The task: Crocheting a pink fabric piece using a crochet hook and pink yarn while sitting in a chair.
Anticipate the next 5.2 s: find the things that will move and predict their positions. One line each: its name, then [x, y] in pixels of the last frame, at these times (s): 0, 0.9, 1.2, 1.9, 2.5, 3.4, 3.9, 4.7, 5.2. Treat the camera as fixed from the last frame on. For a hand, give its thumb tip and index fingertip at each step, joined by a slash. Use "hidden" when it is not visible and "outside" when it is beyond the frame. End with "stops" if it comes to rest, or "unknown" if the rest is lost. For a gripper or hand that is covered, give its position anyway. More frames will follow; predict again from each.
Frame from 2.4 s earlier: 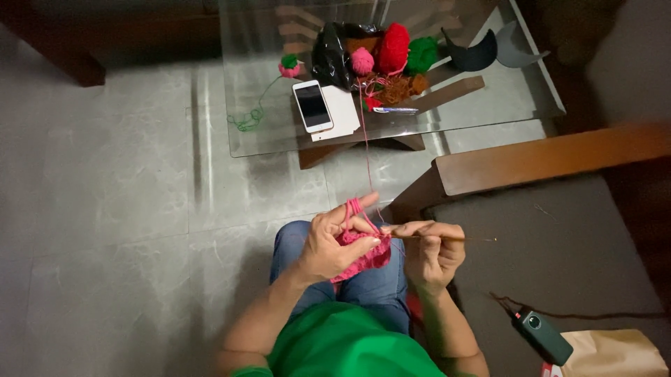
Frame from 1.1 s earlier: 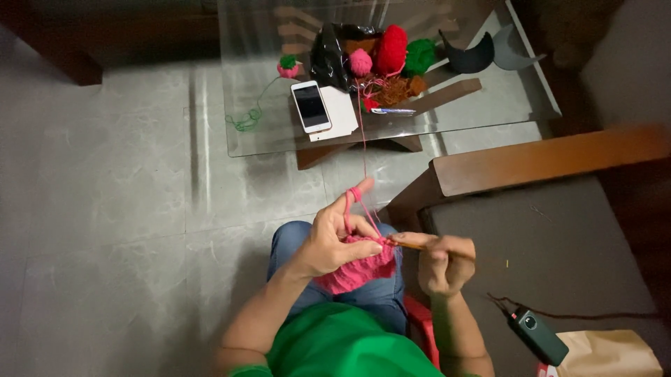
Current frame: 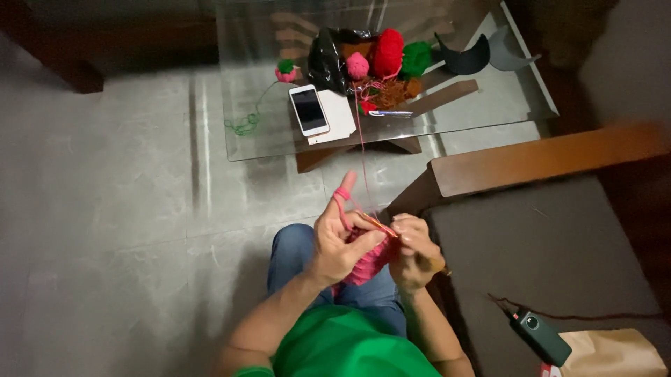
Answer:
pink crocheted fabric piece: [369, 262] [376, 272] [383, 255] [379, 262] [365, 265] [359, 269] [362, 270] [364, 237] [327, 205]
gold crochet hook: [404, 241] [430, 232] [431, 229] [418, 258] [434, 245] [439, 243] [433, 227] [425, 231] [432, 220]
left hand: [385, 235]/[353, 177] [391, 254]/[394, 209] [375, 236]/[370, 229] [393, 235]/[341, 176] [386, 239]/[347, 168] [377, 239]/[376, 196] [377, 241]/[386, 217] [369, 212]/[350, 171] [369, 213]/[384, 197]
right hand: [403, 251]/[400, 239] [425, 230]/[415, 230] [438, 229]/[426, 228] [398, 245]/[397, 240] [431, 245]/[423, 239] [432, 239]/[427, 238] [431, 224]/[424, 224] [422, 230]/[416, 224] [416, 216]/[414, 216]

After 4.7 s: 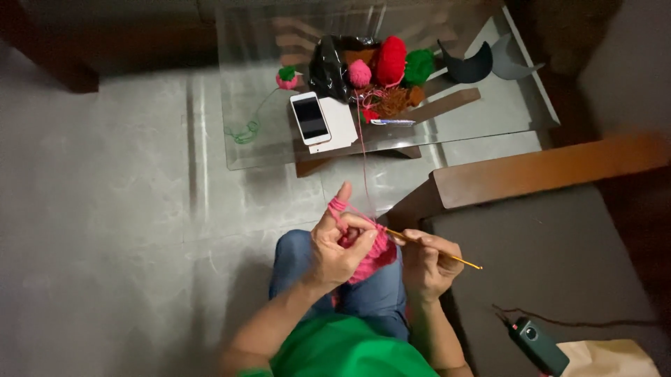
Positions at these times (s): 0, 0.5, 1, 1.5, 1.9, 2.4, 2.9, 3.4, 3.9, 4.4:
pink crocheted fabric piece: [371, 258] [333, 225] [376, 292] [389, 277] [377, 278] [375, 274] [349, 289] [375, 244] [387, 271] [376, 272]
gold crochet hook: [433, 249] [441, 240] [437, 248] [425, 247] [413, 254] [443, 259] [455, 265] [426, 243] [412, 253] [443, 258]
left hand: [376, 232]/[357, 190] [376, 232]/[392, 217] [392, 262]/[388, 216] [399, 254]/[367, 197] [398, 253]/[361, 192] [385, 251]/[368, 199] [382, 267]/[387, 215] [401, 252]/[384, 203] [400, 248]/[378, 201] [392, 249]/[376, 199]
right hand: [430, 249]/[423, 242] [424, 235]/[422, 235] [439, 244]/[430, 246] [426, 249]/[418, 243] [405, 262]/[406, 253] [443, 262]/[433, 253] [442, 265]/[435, 261] [423, 242]/[417, 238] [401, 264]/[402, 255] [446, 262]/[434, 253]

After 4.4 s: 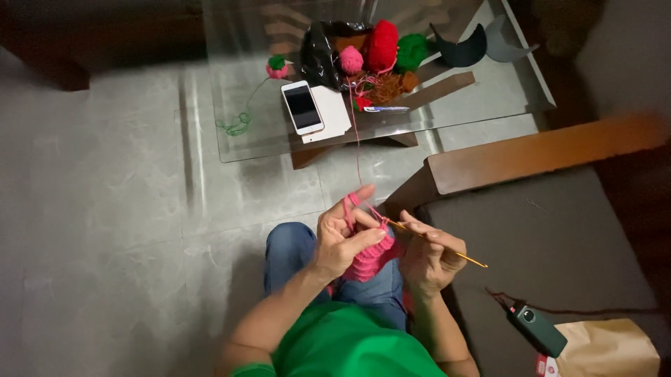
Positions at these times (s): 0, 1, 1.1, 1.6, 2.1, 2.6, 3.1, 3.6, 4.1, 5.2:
pink crocheted fabric piece: [369, 258] [383, 254] [382, 259] [385, 219] [381, 247] [361, 302] [338, 309] [338, 311] [341, 306] [370, 335]
gold crochet hook: [436, 243] [413, 221] [417, 225] [439, 229] [431, 232] [418, 270] [370, 268] [375, 280] [375, 273] [417, 325]
left hand: [385, 234]/[369, 185] [400, 238]/[395, 198] [398, 236]/[390, 195] [401, 259]/[394, 197] [393, 256]/[397, 208] [364, 293]/[381, 234] [340, 260]/[342, 241] [323, 257]/[321, 237] [305, 253]/[306, 254] outside
right hand: [439, 247]/[428, 239] [431, 218]/[418, 215] [433, 222]/[419, 217] [442, 229]/[428, 222] [417, 230]/[404, 222] [396, 257]/[394, 253] [356, 254]/[355, 248] [359, 259]/[359, 253] [363, 259]/[361, 254] [409, 312]/[411, 317]

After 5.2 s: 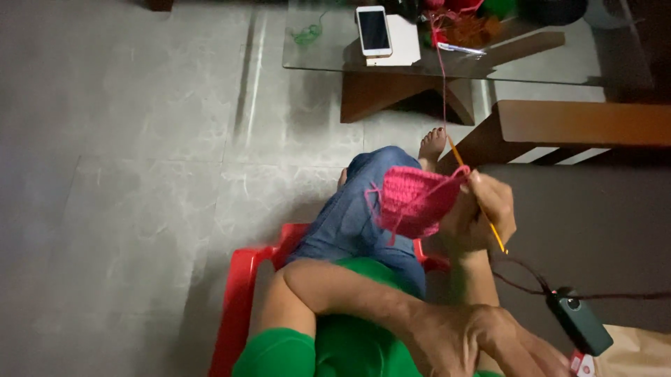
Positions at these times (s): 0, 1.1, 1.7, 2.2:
pink crocheted fabric piece: [417, 201] [461, 213] [446, 225] [468, 200]
gold crochet hook: [476, 194] [534, 211] [514, 202] [507, 199]
left hand: outside outside [427, 181]/[441, 147] [460, 187]/[462, 188]
right hand: [467, 184]/[473, 178] [514, 196]/[531, 188] [508, 198]/[509, 191] [500, 191]/[506, 183]

